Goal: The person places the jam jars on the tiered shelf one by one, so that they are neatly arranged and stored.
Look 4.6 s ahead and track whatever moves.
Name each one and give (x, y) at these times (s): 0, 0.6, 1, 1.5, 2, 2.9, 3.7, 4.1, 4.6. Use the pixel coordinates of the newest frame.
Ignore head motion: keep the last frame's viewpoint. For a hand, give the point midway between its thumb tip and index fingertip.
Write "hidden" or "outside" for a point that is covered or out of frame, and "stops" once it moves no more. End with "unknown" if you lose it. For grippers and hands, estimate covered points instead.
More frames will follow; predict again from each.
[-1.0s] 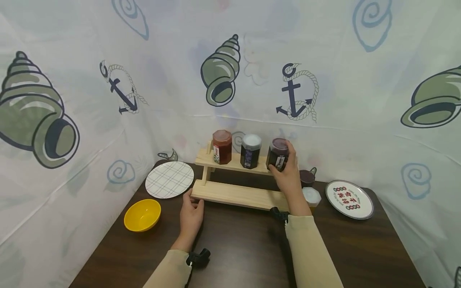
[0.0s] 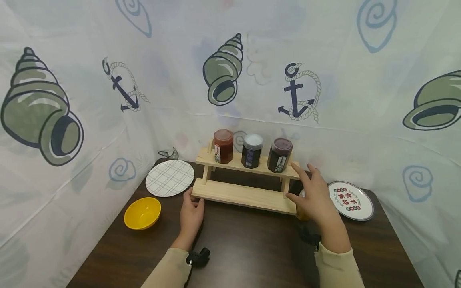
yellow jam jar with white lid: (303, 208) (303, 208) (303, 208) (311, 202) (311, 202) (317, 206) (319, 198) (308, 198) (296, 200)
right hand: (284, 179) (298, 189) (297, 191) (295, 197) (294, 198) (298, 200) (300, 197) (290, 198) (279, 199)

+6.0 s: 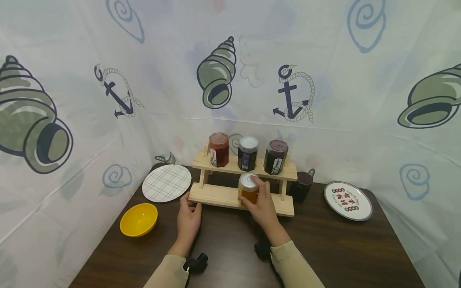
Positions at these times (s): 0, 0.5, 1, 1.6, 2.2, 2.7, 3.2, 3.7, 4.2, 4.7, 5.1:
right hand: (239, 187) (238, 189) (235, 190) (236, 189) (238, 188) (242, 188) (250, 188) (298, 170) (308, 173) (300, 179) (296, 182)

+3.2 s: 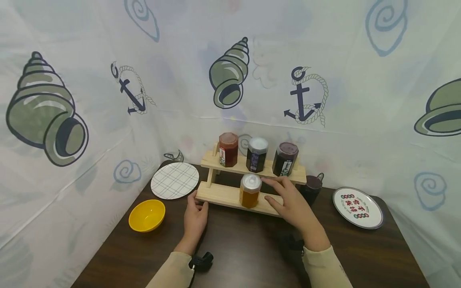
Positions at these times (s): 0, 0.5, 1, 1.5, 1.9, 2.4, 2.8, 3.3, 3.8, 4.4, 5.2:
dark jam jar with magenta label: (311, 189) (311, 189) (311, 189) (311, 189) (311, 189) (311, 189) (310, 190) (312, 193) (313, 195) (323, 197) (319, 197)
right hand: (258, 189) (308, 173) (318, 176) (309, 183) (304, 186) (304, 189) (303, 189) (304, 191) (305, 190) (317, 190) (320, 188)

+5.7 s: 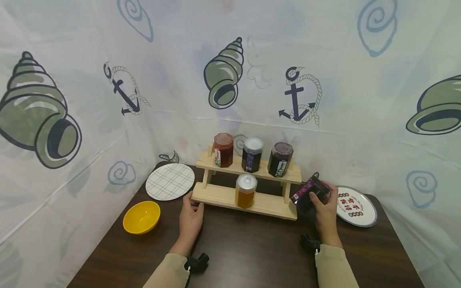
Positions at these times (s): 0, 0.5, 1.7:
dark jam jar with magenta label: (309, 194) (303, 193) (276, 196)
right hand: (310, 186) (301, 184) (271, 193)

